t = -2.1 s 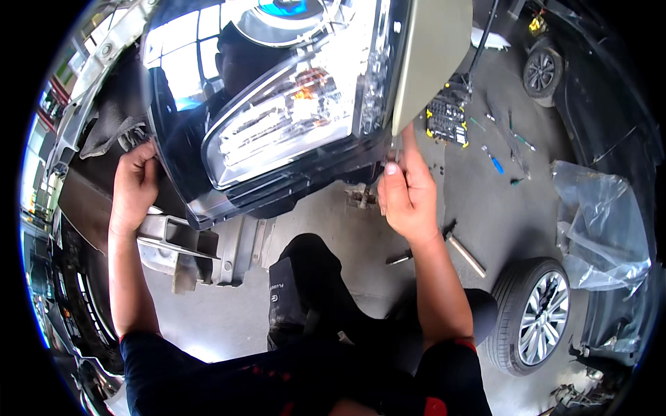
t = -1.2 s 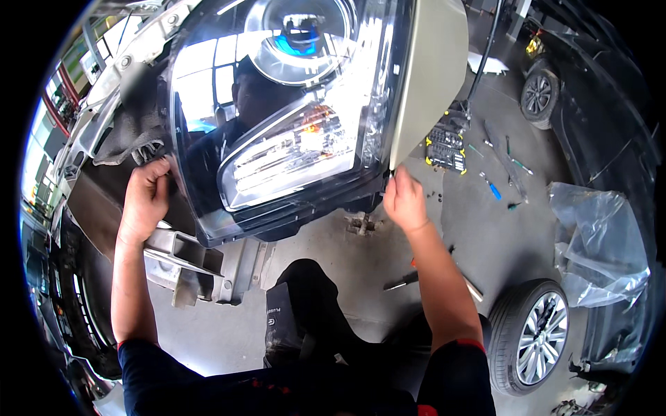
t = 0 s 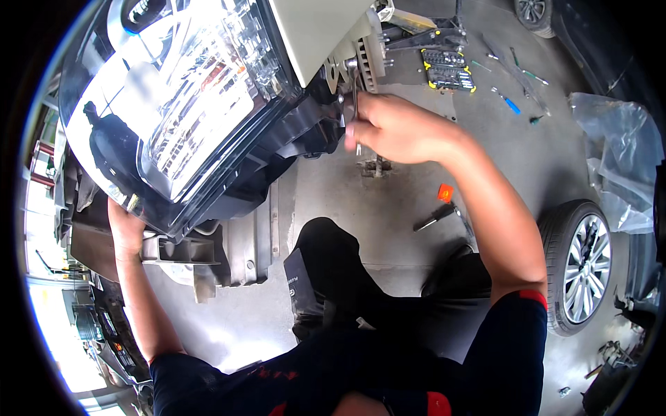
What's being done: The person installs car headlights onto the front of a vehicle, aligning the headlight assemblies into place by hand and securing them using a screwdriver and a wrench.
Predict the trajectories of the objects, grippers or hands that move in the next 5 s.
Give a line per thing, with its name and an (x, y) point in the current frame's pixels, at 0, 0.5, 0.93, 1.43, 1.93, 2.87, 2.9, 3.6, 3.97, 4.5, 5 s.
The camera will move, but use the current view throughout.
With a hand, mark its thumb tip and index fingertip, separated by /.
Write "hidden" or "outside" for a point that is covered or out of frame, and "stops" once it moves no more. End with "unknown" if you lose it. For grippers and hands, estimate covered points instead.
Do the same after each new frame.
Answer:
car headlight assembly: (182, 109) (173, 108) (173, 106) (179, 109) (227, 96) (227, 97) (225, 99) (219, 96) (218, 97) (214, 99) (174, 109)
small silver wrench: (355, 104) (349, 70) (353, 67) (352, 83) (365, 119) (370, 119) (371, 123) (366, 68) (363, 108) stops
left hand: (146, 195)/(133, 175) (144, 201)/(128, 176) (140, 195)/(130, 174) (140, 195)/(132, 174) (139, 186)/(151, 177) (139, 185)/(151, 177) (139, 185)/(151, 178) (142, 186)/(147, 178) (150, 188)/(146, 173) (149, 190)/(147, 175) (131, 192)/(122, 170)
right hand: (359, 116)/(364, 109) (364, 109)/(359, 64) (359, 85)/(358, 57) (353, 98)/(354, 94) (362, 96)/(361, 89) (364, 92)/(368, 87) (363, 95)/(367, 91) (366, 81)/(370, 75) (364, 83)/(369, 81) (368, 97)/(360, 87) (361, 84)/(352, 77)

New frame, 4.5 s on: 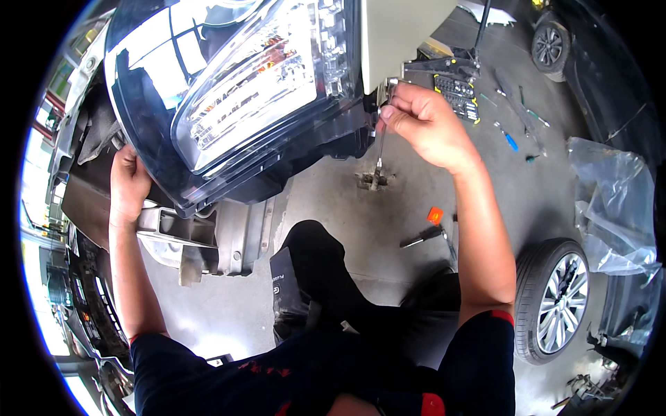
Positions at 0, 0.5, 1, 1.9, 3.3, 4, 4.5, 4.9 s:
car headlight assembly: (237, 83) (193, 85) (208, 85) (219, 79) (255, 72) (244, 75) (235, 75) (230, 73)
small silver wrench: (384, 125) (383, 122) (387, 140) (409, 123) (414, 109) stops
left hand: (153, 160)/(154, 145) (134, 159)/(128, 135) (144, 155)/(147, 145) (143, 144)/(152, 144) (148, 143)/(162, 137) (144, 144)/(160, 138) (144, 141)/(158, 133) (143, 140)/(156, 133)
right hand: (392, 112)/(386, 101) (389, 99)/(381, 91) (392, 99)/(374, 105) (373, 93)/(375, 121) (377, 82)/(377, 128) (376, 78)/(377, 120) (376, 75)/(374, 119) (374, 73)/(371, 119)

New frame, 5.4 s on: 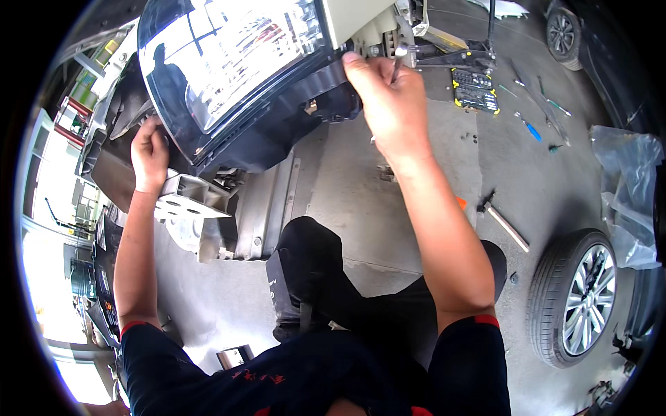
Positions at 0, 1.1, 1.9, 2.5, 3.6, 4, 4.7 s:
car headlight assembly: (234, 62) (215, 68) (224, 67) (254, 53) (279, 55) (290, 55) (323, 30)
small silver wrench: (394, 75) (378, 82) (449, 64) (408, 17) outside outside (368, 9)
left hand: (157, 128)/(169, 119) (345, 116)/(338, 94) (347, 100)/(362, 109) (337, 104)/(370, 90) (354, 100)/(385, 105) (373, 105)/(387, 79) (407, 111)/(414, 90)
right hand: (351, 60)/(364, 89) (356, 71)/(349, 89) (406, 62)/(404, 58) (356, 49)/(389, 30) (359, 48)/(392, 28) (361, 45)/(379, 24) (371, 49)/(363, 31)

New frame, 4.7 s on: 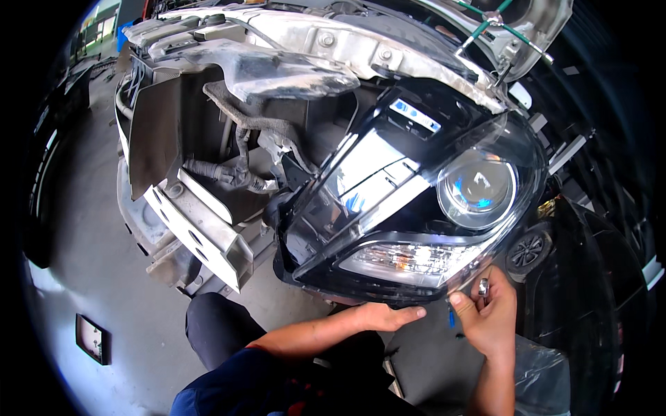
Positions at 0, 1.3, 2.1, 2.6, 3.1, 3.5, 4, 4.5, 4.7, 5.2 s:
car headlight assembly: (416, 203) (422, 286) (423, 246) (394, 201) (414, 192) (407, 198) (411, 200) (412, 198) (414, 199) (419, 201)
small silver wrench: (484, 291) (350, 374) (415, 321) hidden hidden hidden hidden hidden hidden hidden
ratchet with green and black handle: hidden (347, 377) (433, 336) (514, 307) (539, 198) outside outside outside outside outside
left hand: (421, 313)/(429, 296) (415, 309)/(386, 313) (415, 309)/(391, 316) (415, 308)/(400, 314) (417, 299)/(404, 310) (428, 302)/(424, 293) (430, 307)/(431, 284) (433, 309)/(435, 288) unknown
right hand: (455, 295)/(463, 281) (351, 375)/(354, 377) (433, 333)/(430, 321) (526, 311)/(526, 296) unknown

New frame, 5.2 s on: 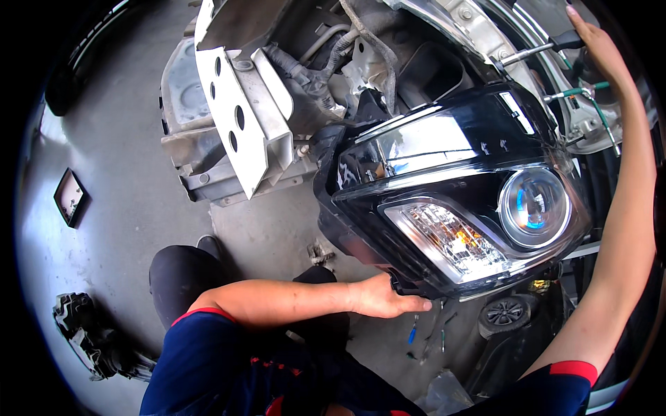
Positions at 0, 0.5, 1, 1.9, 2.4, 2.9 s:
ratchet with green and black handle: (565, 41) (558, 21) (557, 24) (560, 23) (551, 32) (540, 17)
right hand: (559, 10)/(564, 22) (569, 2)/outside unknown

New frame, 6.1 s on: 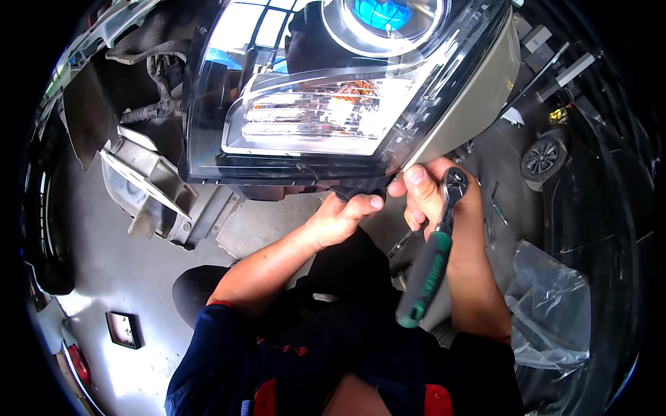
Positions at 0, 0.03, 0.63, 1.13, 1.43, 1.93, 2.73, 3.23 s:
car headlight assembly: (328, 88) (330, 90) (325, 93) (318, 97) (302, 87) (284, 78) (303, 109) (310, 100)
ratchet with green and black handle: (435, 248) (445, 249) (443, 256) (429, 246) (401, 242) (408, 252) (367, 268) (364, 267)
left hand: (376, 200)/(389, 180) (378, 201)/(388, 183) (371, 204)/(393, 176) (370, 206)/(379, 196) (367, 208)/(390, 182) (353, 191)/(372, 189) (354, 197)/(359, 217) (352, 195)/(356, 217)
right hand: (410, 167)/(402, 177) (412, 167)/(403, 176) (410, 166)/(407, 180) (406, 169)/(411, 176) (391, 172)/(402, 183) (408, 198)/(409, 196) (366, 269)/(367, 274) (366, 274)/(368, 281)

